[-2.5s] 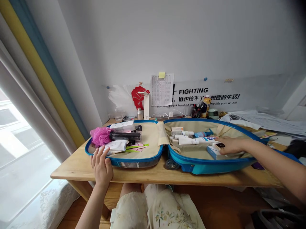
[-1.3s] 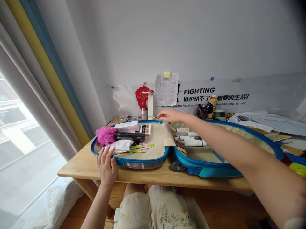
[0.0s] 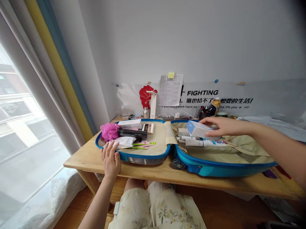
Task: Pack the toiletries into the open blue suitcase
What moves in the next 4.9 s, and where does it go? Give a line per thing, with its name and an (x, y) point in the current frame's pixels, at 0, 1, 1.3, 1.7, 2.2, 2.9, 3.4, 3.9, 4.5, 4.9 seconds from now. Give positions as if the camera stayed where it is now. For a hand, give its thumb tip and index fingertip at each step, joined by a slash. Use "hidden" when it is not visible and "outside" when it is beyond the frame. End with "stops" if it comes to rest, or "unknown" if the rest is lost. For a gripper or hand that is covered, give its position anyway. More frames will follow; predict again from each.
white and blue box: (200, 130) (154, 143) (140, 147) stops
large toothpaste tube: (215, 142) (215, 142) (215, 142) (215, 142) hidden hidden (212, 120) (139, 134) (138, 139) (138, 139)

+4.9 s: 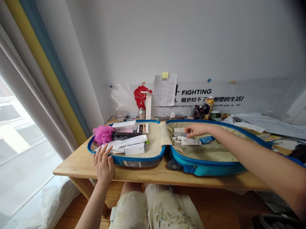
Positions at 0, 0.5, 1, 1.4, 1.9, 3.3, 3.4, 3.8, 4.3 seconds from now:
short white tube: (190, 142) (189, 142) (168, 121) (139, 128) (135, 128) stops
small white bottle: (183, 138) (183, 138) (183, 138) hidden hidden (181, 138) (179, 136) (149, 132) (148, 137)
right hand: (185, 138)/(186, 134) (196, 147)/(191, 140) (173, 127)/(171, 122) (145, 130)/(142, 126) (138, 130)/(139, 129) (185, 142)/(186, 138) (181, 138)/(183, 135) (155, 122)/(155, 121) (153, 138)/(153, 136)

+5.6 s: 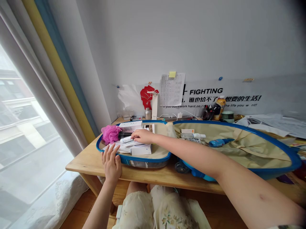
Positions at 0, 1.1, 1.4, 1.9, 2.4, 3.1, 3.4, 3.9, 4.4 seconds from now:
clear bottle with white cap: hidden (187, 136) (187, 127) (140, 133) (135, 138) (137, 135) (136, 140) stops
right hand: (135, 139)/(131, 140) (191, 141)/(191, 136) (186, 129)/(189, 126) (142, 136)/(143, 132) (138, 138)/(138, 136) (139, 135)/(139, 134) (141, 140)/(140, 138) (160, 117)/(159, 119) (187, 132)/(188, 130)

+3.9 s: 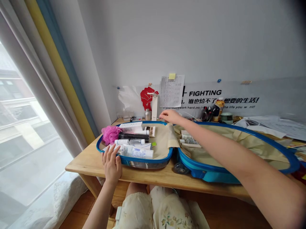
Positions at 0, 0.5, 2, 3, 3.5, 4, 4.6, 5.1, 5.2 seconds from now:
small white and orange box: (185, 132) (186, 132) (156, 138) stops
cream-colored tube: hidden hidden hidden (181, 141) (184, 140) (163, 123) (137, 144) stops
right hand: (160, 118)/(159, 120) (186, 133)/(187, 131) (163, 130)/(161, 131) (187, 149)/(182, 143) (179, 143)/(181, 139) (169, 120)/(167, 117) (151, 138)/(149, 138) (188, 136)/(189, 135) (191, 139)/(191, 138)

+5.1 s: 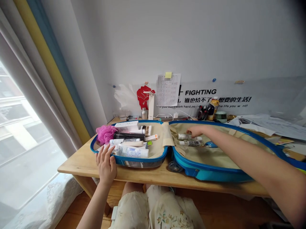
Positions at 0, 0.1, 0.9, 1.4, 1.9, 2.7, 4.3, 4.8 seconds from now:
white spray bottle: (187, 137) (188, 137) (165, 115) (126, 129) (129, 129) stops
clear bottle with dark label: (192, 143) (192, 143) (192, 143) (192, 143) (192, 143) (190, 139) (125, 138) (125, 138)
right hand: (184, 134)/(185, 133) (186, 138)/(187, 136) (168, 119)/(167, 115) (133, 131)/(128, 126) (159, 116)/(157, 117) (196, 140)/(193, 135) (193, 137)/(194, 137) (190, 140)/(191, 139)

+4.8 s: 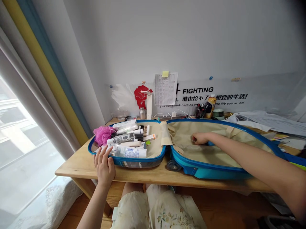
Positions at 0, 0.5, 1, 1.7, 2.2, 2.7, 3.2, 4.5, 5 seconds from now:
small metal clip: (193, 140) (186, 130) (150, 142) (148, 144) (148, 144) (148, 144) hidden hidden hidden
blue bottle: (211, 143) (211, 143) (211, 143) (211, 143) (211, 141) (185, 122) (153, 145) (150, 144) (150, 144)
left hand: (110, 157)/(112, 147) (110, 157)/(112, 147) (109, 157)/(111, 147) (110, 157)/(112, 147) (110, 157)/(112, 147) (110, 157)/(111, 147) (110, 157)/(111, 147) (142, 163)/(143, 155) (148, 160)/(148, 160)
right hand: (189, 139)/(189, 138) (182, 130)/(183, 132) (154, 144)/(151, 145) (191, 129)/(187, 128) (214, 143)/(211, 142) (187, 127)/(181, 122) (156, 141)/(148, 143) (242, 163)/(235, 158) (233, 172)/(235, 168)

